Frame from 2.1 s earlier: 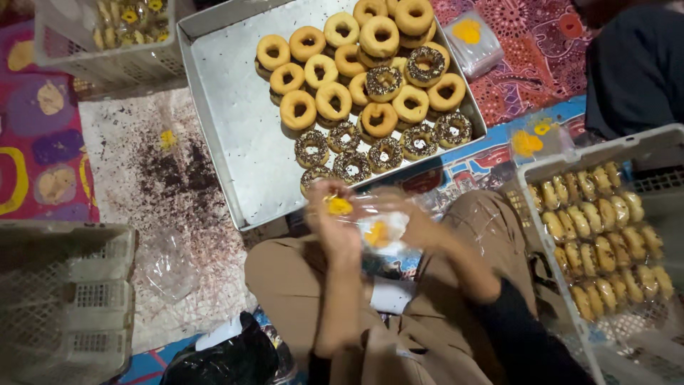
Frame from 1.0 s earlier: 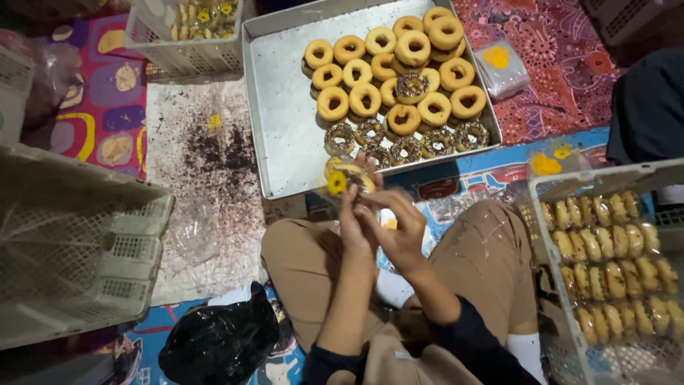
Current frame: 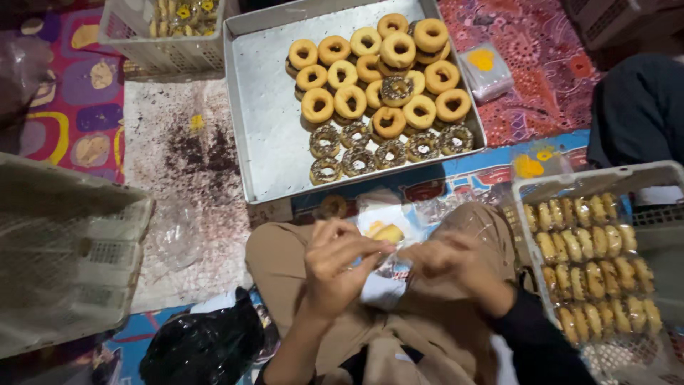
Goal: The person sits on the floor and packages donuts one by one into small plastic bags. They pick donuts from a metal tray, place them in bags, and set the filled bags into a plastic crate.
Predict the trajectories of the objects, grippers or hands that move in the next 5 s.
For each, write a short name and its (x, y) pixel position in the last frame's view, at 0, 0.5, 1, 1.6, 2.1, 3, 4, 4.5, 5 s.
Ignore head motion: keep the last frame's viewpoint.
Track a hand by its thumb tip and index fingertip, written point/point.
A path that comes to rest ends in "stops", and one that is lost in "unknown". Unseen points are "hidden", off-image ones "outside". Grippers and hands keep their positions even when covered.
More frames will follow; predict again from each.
chocolate sprinkle donut: (387, 234) (329, 235) (336, 206) stops
chocolate sprinkle donut: (395, 89) (395, 89) (395, 89) (395, 89) (389, 104) (399, 197) (419, 271) (344, 230) (320, 260)
clear bag with yellow logo: (385, 238) (329, 231) (336, 206) stops
clear bag with yellow logo: hidden hidden (371, 226) (383, 195) (296, 189) (350, 185) (416, 272) (341, 239) (321, 269)
left hand: (375, 249)/(374, 242) (309, 236)/(304, 242) (329, 210)/(320, 215) (365, 213)/(365, 195) (271, 182)/(284, 176) (337, 187)/(327, 167) (395, 240)/(391, 232) (330, 229)/(333, 228) (306, 263)/(300, 264)
right hand: (402, 228)/(404, 216) (347, 235)/(344, 242) (381, 223)/(387, 215) (372, 240)/(378, 200) (382, 132)/(403, 102) (395, 224)/(408, 193) (427, 231)/(416, 217) (441, 235)/(439, 212) (338, 266)/(340, 276)

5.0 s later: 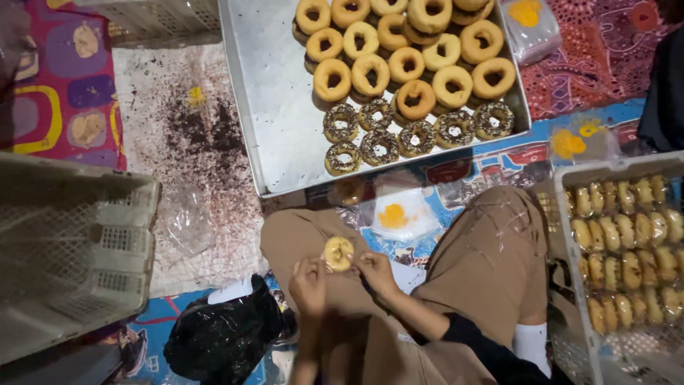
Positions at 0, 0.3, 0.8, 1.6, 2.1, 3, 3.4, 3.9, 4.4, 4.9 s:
chocolate sprinkle donut: (348, 190) (356, 190) (367, 189) (606, 284) (575, 300) hidden hidden hidden hidden hidden
chocolate sprinkle donut: (338, 253) (355, 205) (358, 202) (618, 284) (592, 304) hidden hidden hidden hidden hidden
clear bag with yellow logo: (348, 190) (356, 190) (367, 189) (606, 284) (575, 300) hidden hidden hidden hidden hidden
clear bag with yellow logo: (338, 256) (355, 204) (357, 201) (624, 284) (594, 303) hidden hidden hidden hidden hidden
clear bag with yellow logo: hidden hidden hidden hidden hidden hidden hidden hidden (392, 187) (464, 178)
left hand: (322, 252)/(316, 253) (342, 199)/(334, 204) (361, 181)/(357, 187) (347, 229)/(340, 200) (350, 202)/(358, 197) (311, 266)/(316, 261) (213, 291)/(212, 283) (229, 289)/(219, 279) (321, 231)/(317, 219) (431, 228)/(402, 192)
right hand: (355, 250)/(357, 260) (359, 203)/(370, 192) (355, 186)/(359, 184) (579, 287)/(631, 281) (580, 326)/(618, 313) (434, 285)/(423, 266) (229, 319)/(223, 305) (243, 260)/(252, 270) (395, 182)/(398, 183) (416, 216)/(419, 183)

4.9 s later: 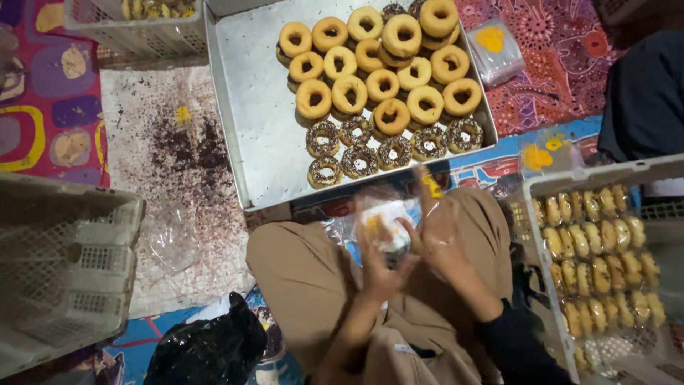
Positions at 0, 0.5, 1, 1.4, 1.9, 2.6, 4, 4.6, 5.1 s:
golden-brown sprinkle donut: (391, 117) (382, 109) (324, 218) (341, 246) (370, 262) (302, 255) (332, 220) stops
yellow donut with sprinkles: (424, 105) (424, 105) (424, 105) (424, 105) (424, 105) (424, 105) (414, 100) (313, 222) (381, 279)
clear bag with yellow logo: (432, 198) (265, 211) (320, 220) (338, 249) (367, 270) (303, 257) (332, 220) stops
clear bag with yellow logo: hidden hidden hidden hidden hidden hidden (296, 212) (309, 215) (381, 277)
left hand: (400, 249)/(372, 214) (244, 214)/(256, 208) (299, 215)/(301, 189) (326, 232)/(324, 215) (373, 286)/(363, 277) (290, 263)/(274, 258) (264, 208)/(276, 198) (295, 219)/(281, 186) (348, 256)/(346, 250)
right hand: (388, 236)/(389, 204) (368, 125)/(390, 104) (337, 245)/(346, 214) (352, 259)/(348, 251) (368, 297)/(366, 292) (327, 252)/(330, 253) (399, 110)/(425, 94) (340, 244)/(333, 211) (379, 252)/(369, 240)

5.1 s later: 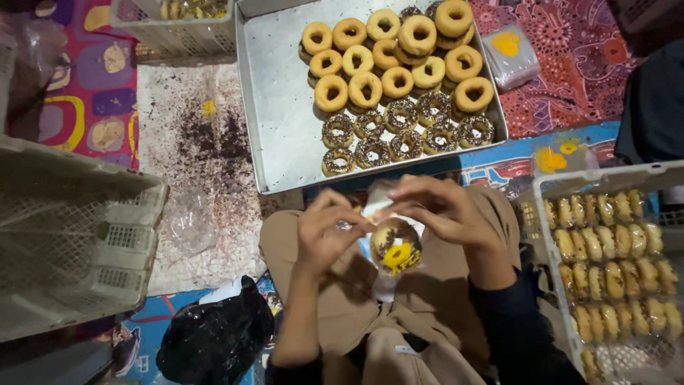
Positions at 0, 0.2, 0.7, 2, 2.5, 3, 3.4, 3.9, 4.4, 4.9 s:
yellow donut with sprinkles: (395, 244) (381, 209) (337, 239) (353, 201) (353, 201) (353, 201) (353, 201) (353, 201) hidden hidden
golden donut with sprinkles: (473, 94) (473, 94) (473, 94) (473, 94) (471, 93) (359, 181) (371, 191) (393, 209) (333, 229) (345, 208)
clear bag with yellow logo: (395, 248) (379, 211) (337, 238) (353, 202) (353, 202) (353, 202) (353, 202) (353, 202) hidden hidden
clear bag with yellow logo: hidden hidden hidden (401, 189) (322, 183) (353, 180) (356, 225) (390, 210) (334, 227) (345, 213)
left hand: (366, 224)/(364, 218) (373, 238)/(367, 231) (318, 202)/(317, 206) (388, 191)/(388, 180) (301, 176)/(316, 175) (334, 176)/(337, 156) (354, 198)/(352, 188) (383, 225)/(378, 215) (312, 189)/(315, 190) (336, 210)/(328, 211)
right hand: (395, 218)/(387, 205) (383, 239)/(381, 229) (364, 223)/(356, 199) (401, 228)/(395, 217) (468, 90)/(473, 79) (377, 202)/(383, 175) (376, 225)/(371, 212) (391, 237)/(390, 225) (368, 210)/(362, 190) (348, 212)/(356, 209)

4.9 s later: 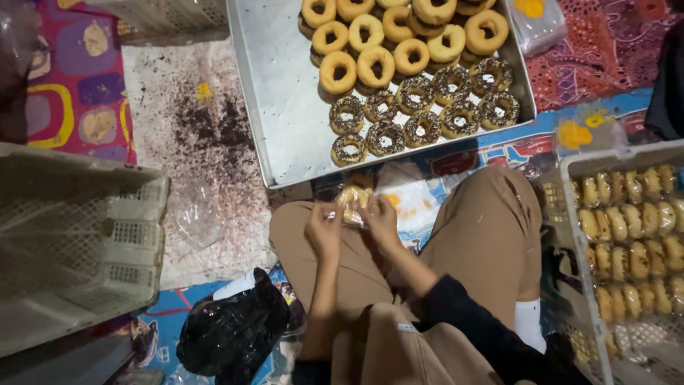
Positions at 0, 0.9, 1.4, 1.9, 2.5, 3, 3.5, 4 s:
golden donut with sprinkles: (354, 202) outside hidden hidden hidden hidden hidden hidden
chocolate sprinkle donut: (347, 115) (347, 115) (347, 115) (347, 115) (347, 115) (346, 123) (352, 184) (328, 201)
clear bag with yellow logo: (354, 205) (673, 335) hidden hidden hidden hidden hidden hidden
clear bag with yellow logo: hidden hidden hidden (393, 197) (401, 199) (260, 202) (288, 183) (275, 215)
left hand: (344, 203)/(335, 204) (502, 274)/(505, 245) (403, 235)/(412, 226) (335, 241)/(341, 234) (405, 200)/(401, 195) (237, 201)/(248, 196) (266, 177)/(278, 165) (288, 233)/(289, 160)
right hand: (357, 203)/(365, 200) (641, 334)/outside (624, 302)/(668, 305) (407, 190)/(414, 186) (414, 213)/(407, 209) (326, 150)/(358, 139) (359, 193)/(367, 164) (346, 228)/(356, 197)

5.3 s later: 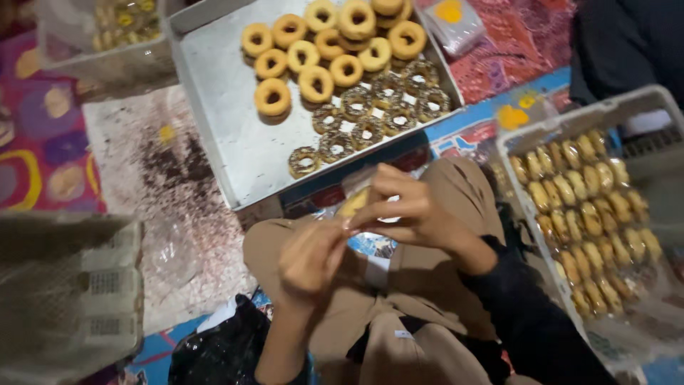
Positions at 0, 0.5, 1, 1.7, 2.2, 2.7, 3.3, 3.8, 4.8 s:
chocolate sprinkle donut: (355, 202) (309, 239) (320, 212) (330, 208) stops
chocolate sprinkle donut: (305, 161) (305, 161) (305, 161) (305, 161) (311, 153) (306, 180) (317, 215) (351, 222) (312, 240)
clear bag with yellow logo: (355, 202) (312, 235) (320, 214) (330, 208) stops
clear bag with yellow logo: hidden hidden (364, 204) (373, 170) (243, 235) (255, 204) (312, 216) (350, 223) (311, 240)
left hand: (348, 231)/(340, 222) (283, 209)/(283, 210) (308, 221)/(303, 224) (385, 200)/(389, 189) (221, 235)/(231, 230) (239, 209)/(250, 192) (293, 213)/(273, 201) (349, 252)/(348, 240) (297, 247)/(294, 249)
right hand: (356, 233)/(350, 221) (334, 217)/(330, 206) (372, 193)/(373, 191) (373, 206)/(372, 189) (316, 165)/(313, 139) (315, 196)/(312, 161) (327, 225)/(321, 206) (366, 242)/(356, 227) (358, 215)/(362, 216)

